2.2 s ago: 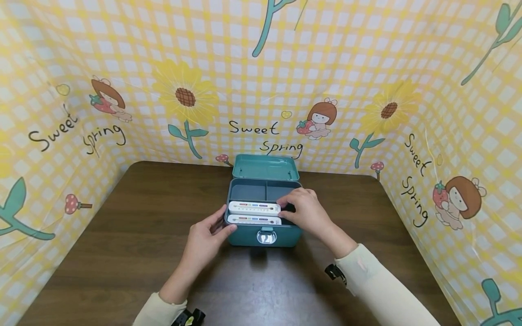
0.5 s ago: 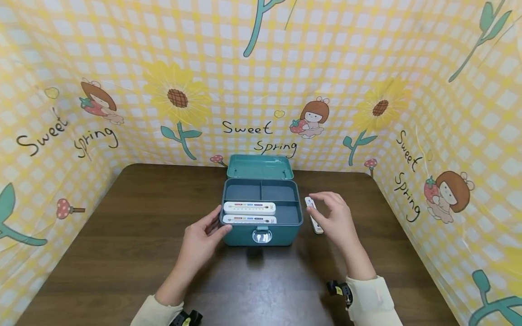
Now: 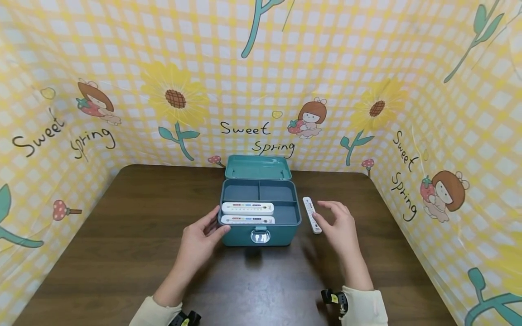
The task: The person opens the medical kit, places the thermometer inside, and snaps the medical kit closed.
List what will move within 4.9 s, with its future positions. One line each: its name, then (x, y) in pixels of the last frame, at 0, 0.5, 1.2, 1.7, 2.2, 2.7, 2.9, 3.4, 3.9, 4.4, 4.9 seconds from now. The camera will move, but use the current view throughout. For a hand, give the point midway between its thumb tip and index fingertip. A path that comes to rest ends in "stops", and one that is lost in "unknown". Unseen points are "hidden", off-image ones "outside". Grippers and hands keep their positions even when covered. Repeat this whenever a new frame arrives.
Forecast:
white cased thermometer: (312, 215) (312, 215) (312, 215) (312, 214) (312, 213) (314, 210) (316, 207) (322, 202) (326, 196) (326, 189) (318, 189)
right hand: (306, 207) (308, 214) (309, 221) (308, 227) (307, 228) (313, 223) (315, 220) (322, 217) (328, 210) (333, 203) (328, 201)

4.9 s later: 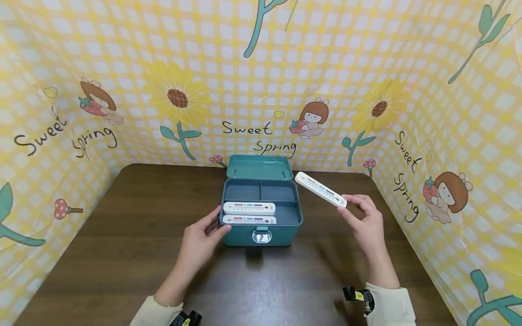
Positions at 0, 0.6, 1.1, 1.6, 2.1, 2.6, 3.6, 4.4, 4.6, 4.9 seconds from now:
white cased thermometer: (321, 189) (300, 198) (287, 202) (285, 202) (282, 205) (277, 211) (267, 215) (260, 217) stops
right hand: (330, 202) (312, 202) (301, 203) (298, 203) (295, 204) (289, 207) (280, 214) (274, 216) stops

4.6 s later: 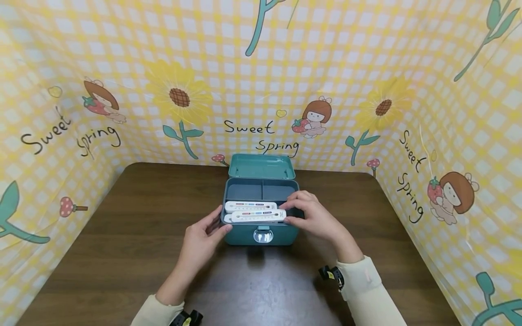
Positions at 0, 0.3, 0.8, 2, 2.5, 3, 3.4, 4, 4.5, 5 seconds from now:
left hand: (220, 214) (220, 214) (220, 214) (219, 214) (220, 215) (220, 214) (219, 212) (216, 202) (216, 189) (219, 181)
right hand: (273, 215) (272, 216) (269, 217) (266, 218) (270, 215) (277, 211) (284, 208) (292, 199) (294, 189) (289, 182)

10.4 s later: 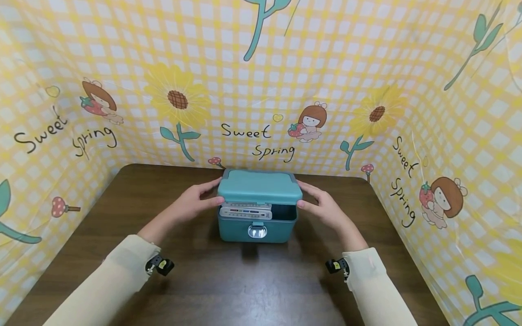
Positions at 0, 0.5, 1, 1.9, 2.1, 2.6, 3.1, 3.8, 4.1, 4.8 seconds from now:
left hand: (215, 187) (216, 189) (219, 192) (220, 192) (220, 193) (221, 196) (224, 197) stops
right hand: (287, 191) (286, 193) (285, 197) (287, 196) (286, 197) (286, 199) (288, 199) (283, 206) (272, 210) (250, 214)

